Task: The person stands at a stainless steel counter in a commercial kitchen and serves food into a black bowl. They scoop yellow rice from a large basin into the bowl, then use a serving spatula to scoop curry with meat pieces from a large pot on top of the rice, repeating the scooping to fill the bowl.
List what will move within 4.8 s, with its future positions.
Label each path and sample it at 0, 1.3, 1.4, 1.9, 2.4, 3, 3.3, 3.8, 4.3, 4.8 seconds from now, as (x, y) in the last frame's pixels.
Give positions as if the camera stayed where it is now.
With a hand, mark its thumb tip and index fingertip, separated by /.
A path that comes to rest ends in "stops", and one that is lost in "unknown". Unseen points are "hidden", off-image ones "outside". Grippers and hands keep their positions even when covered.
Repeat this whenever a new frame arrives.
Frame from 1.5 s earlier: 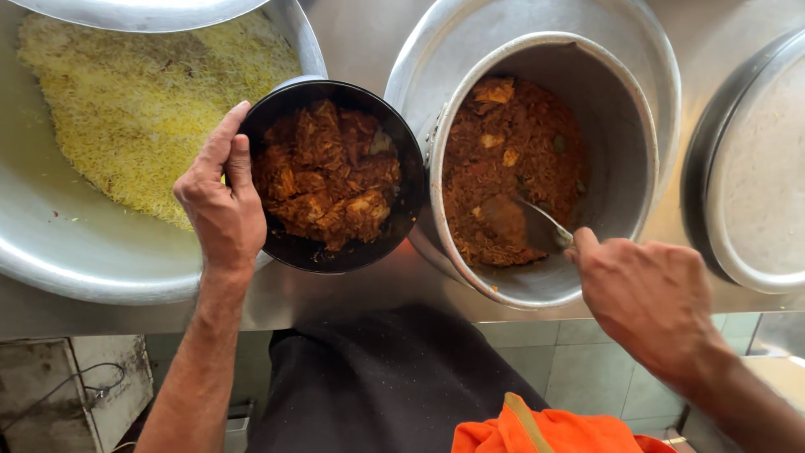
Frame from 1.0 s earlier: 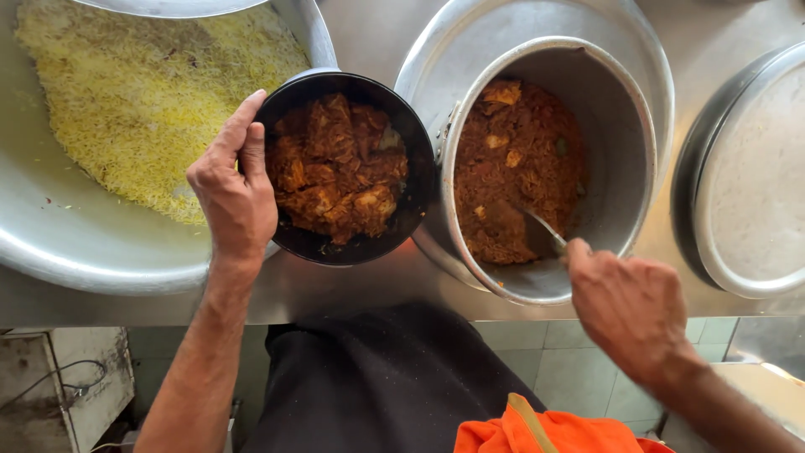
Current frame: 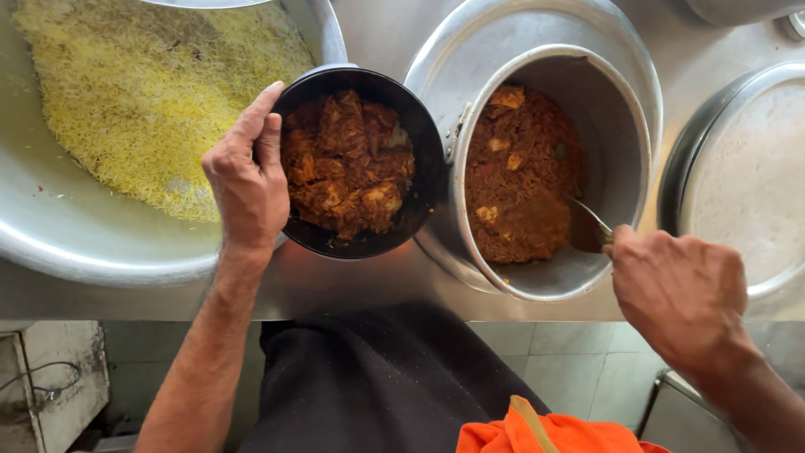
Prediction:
metal serving spatula: (584, 223) (577, 218) (575, 218) (570, 225) (563, 227) (553, 228) (552, 226) (545, 228) (538, 239) (574, 225)
left hand: (275, 113)/(274, 83) (276, 112)/(273, 83) (277, 112)/(273, 83) (278, 113)/(274, 85) (287, 125)/(270, 89) (464, 266)/(452, 256) (469, 262)/(459, 252) (471, 261)/(463, 253) (463, 265)/(457, 260) (312, 204)/(295, 186)
right hand: (613, 253)/(643, 273) (612, 237)/(640, 256) (614, 234)/(642, 256) (597, 238)/(628, 247) (591, 243)/(613, 243) (599, 238)/(619, 231) (597, 231)/(617, 231) (587, 232)/(603, 233) (581, 240)/(584, 234) (621, 241)/(623, 229)

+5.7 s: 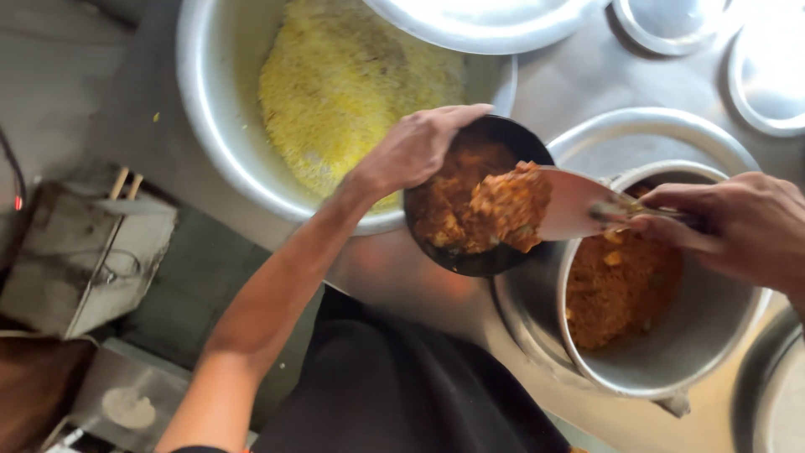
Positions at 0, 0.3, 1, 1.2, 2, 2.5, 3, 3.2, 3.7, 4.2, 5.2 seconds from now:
metal serving spatula: (576, 205) (520, 214) (672, 320) (639, 324) (654, 283) (647, 308) (631, 312) (641, 312) (630, 316) (620, 325) (629, 336)
left hand: (449, 124)/(478, 95) (476, 121)/(504, 105) (477, 122)/(502, 107) (479, 122)/(503, 107) (476, 121)/(499, 105) stops
right hand: (641, 230)/(637, 217) (578, 230)/(585, 222) (711, 365)/(741, 383) (664, 362)/(692, 387) (665, 323)/(696, 351) (659, 348)/(688, 382) (646, 349)/(669, 379) (649, 349)/(673, 377) (641, 349)/(661, 375) (636, 358)/(648, 379) (675, 389)/(692, 414)

